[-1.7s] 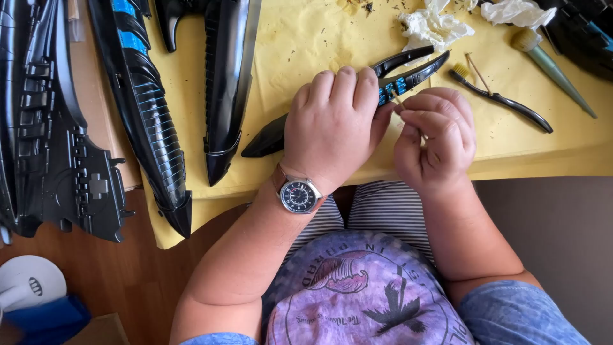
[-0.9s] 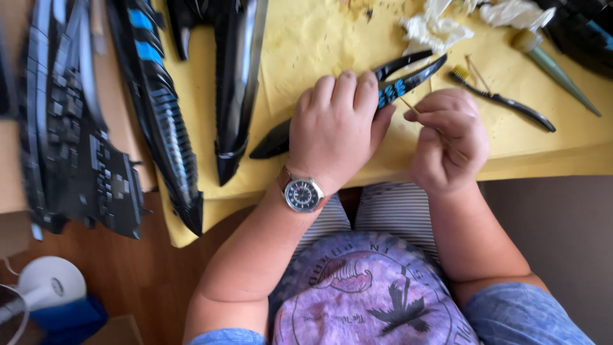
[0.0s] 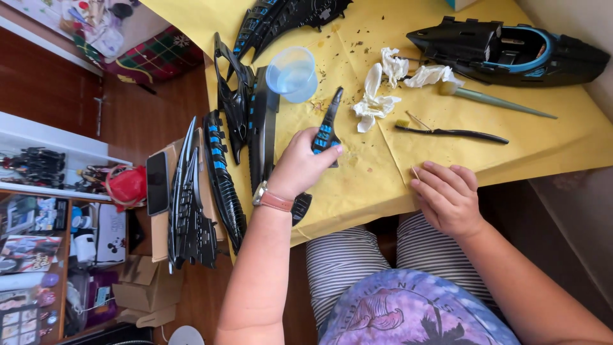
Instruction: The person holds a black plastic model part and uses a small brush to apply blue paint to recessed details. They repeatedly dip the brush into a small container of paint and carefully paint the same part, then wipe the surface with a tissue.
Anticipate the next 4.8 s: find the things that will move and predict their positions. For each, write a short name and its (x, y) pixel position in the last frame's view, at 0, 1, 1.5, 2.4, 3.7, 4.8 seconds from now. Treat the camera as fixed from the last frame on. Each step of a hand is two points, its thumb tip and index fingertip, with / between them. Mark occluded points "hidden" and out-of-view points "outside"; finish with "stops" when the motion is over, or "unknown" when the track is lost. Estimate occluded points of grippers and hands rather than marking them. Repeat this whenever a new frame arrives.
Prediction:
black forked model part with blue details: (319, 153) (338, 170) (340, 170) (342, 173) stops
thin wooden stick: (417, 175) (352, 163) (341, 160) (342, 163) stops
left hand: (343, 152)/(333, 141) (356, 163)/(328, 149) (355, 168)/(328, 148) (355, 167)/(331, 149) (357, 170)/(329, 149) (359, 170)/(331, 149)
right hand: (418, 194)/(412, 183) (354, 170)/(351, 164) (347, 171)/(343, 167) (351, 168)/(345, 167) (353, 167)/(346, 167) (358, 166)/(351, 168)

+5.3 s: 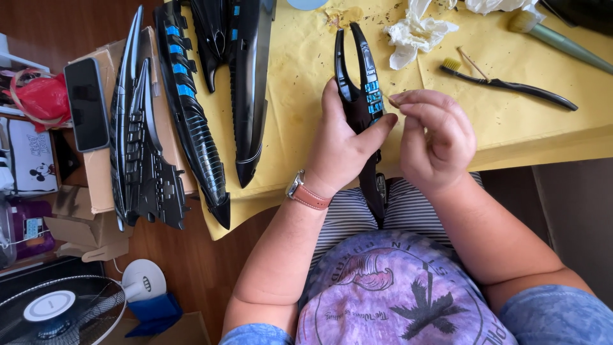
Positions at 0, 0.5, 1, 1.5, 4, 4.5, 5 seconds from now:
black forked model part with blue details: (364, 120) (362, 117) (362, 117) (361, 111) (348, 79) stops
thin wooden stick: (391, 100) (430, 94) (428, 96) (443, 86) (381, 47) stops
left hand: (388, 116)/(347, 80) (388, 122)/(350, 79) (382, 120)/(349, 77) (394, 121)/(367, 60) (373, 90)/(366, 45) stops
right hand: (411, 108)/(401, 111) (432, 91)/(423, 91) (429, 93)/(418, 91) (433, 91)/(436, 85) (385, 37)/(385, 32) stops

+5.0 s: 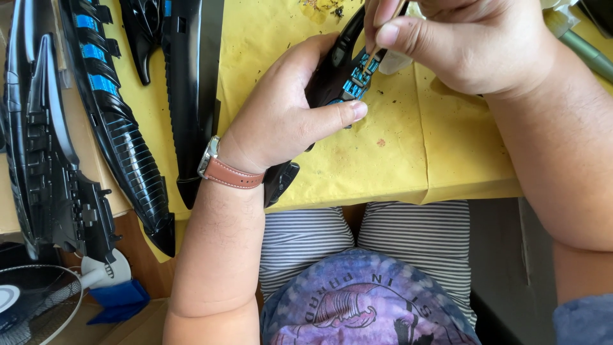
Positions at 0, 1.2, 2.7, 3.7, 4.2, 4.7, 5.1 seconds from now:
black forked model part with blue details: (329, 88) (327, 87) (327, 85) (325, 84) (325, 85) (321, 81) (320, 79)
thin wooden stick: (374, 52) (377, 44) (381, 33) (400, 15) (389, 75) outside outside
left hand: (361, 106)/(355, 42) (359, 106)/(358, 42) (358, 103)/(359, 43) (356, 97)/(358, 45) (361, 99)/(363, 50) (354, 100)/(342, 27) (351, 97)/(337, 30)
right hand: (382, 34)/(382, 27) (385, 28)/(385, 20) (386, 18)/(386, 17) (384, 36)/(387, 31) (377, 60)/(380, 68) outside (408, 8)/(394, 13)

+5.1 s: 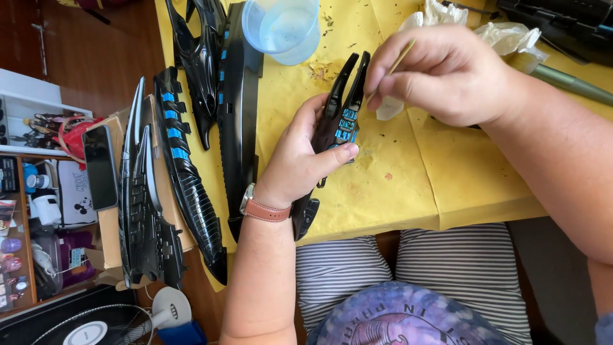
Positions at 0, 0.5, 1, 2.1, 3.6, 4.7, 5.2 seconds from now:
thin wooden stick: (391, 70) (387, 92) (383, 114) (382, 89) (386, 76) (351, 123) (370, 89)
left hand: (354, 145)/(339, 97) (356, 144)/(337, 97) (360, 146)/(340, 99) (359, 146)/(338, 96) (344, 144)/(346, 104) (347, 141)/(344, 113) (345, 140)/(340, 101)
right hand: (380, 81)/(371, 85) (363, 132)/(358, 127) (367, 117)/(362, 124) (373, 91)/(371, 102) (386, 60)/(390, 62) (353, 120)/(355, 121) (359, 100)/(357, 101)

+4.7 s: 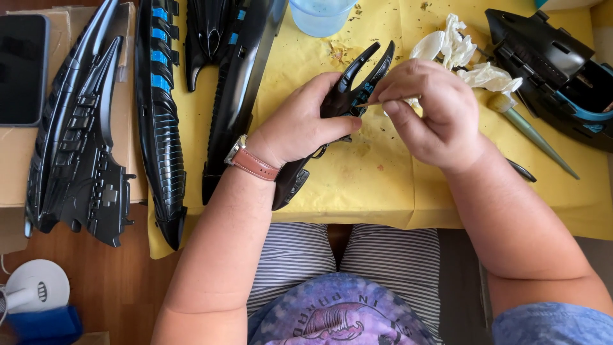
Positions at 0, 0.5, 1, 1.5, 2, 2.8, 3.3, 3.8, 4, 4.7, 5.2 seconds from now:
thin wooden stick: (383, 101) (396, 78) (400, 95) (371, 96) (371, 99) (368, 99) (370, 96) (368, 99) (368, 100) stops
left hand: (359, 122)/(359, 96) (358, 120)/(358, 83) (358, 118)/(343, 66) (353, 111)/(332, 62) (351, 111)/(329, 61) (352, 110)/(330, 62) (352, 110)/(330, 62) (353, 109)/(329, 62) (353, 111)/(329, 63) (357, 113)/(324, 60) (357, 115)/(322, 60)
right hand: (388, 98)/(386, 100) (384, 85)/(378, 86) (376, 98)/(382, 101) (378, 96)/(377, 96) (379, 98)/(377, 100) (382, 98)/(375, 100) (382, 97)/(376, 100) (381, 97)/(380, 105) stops

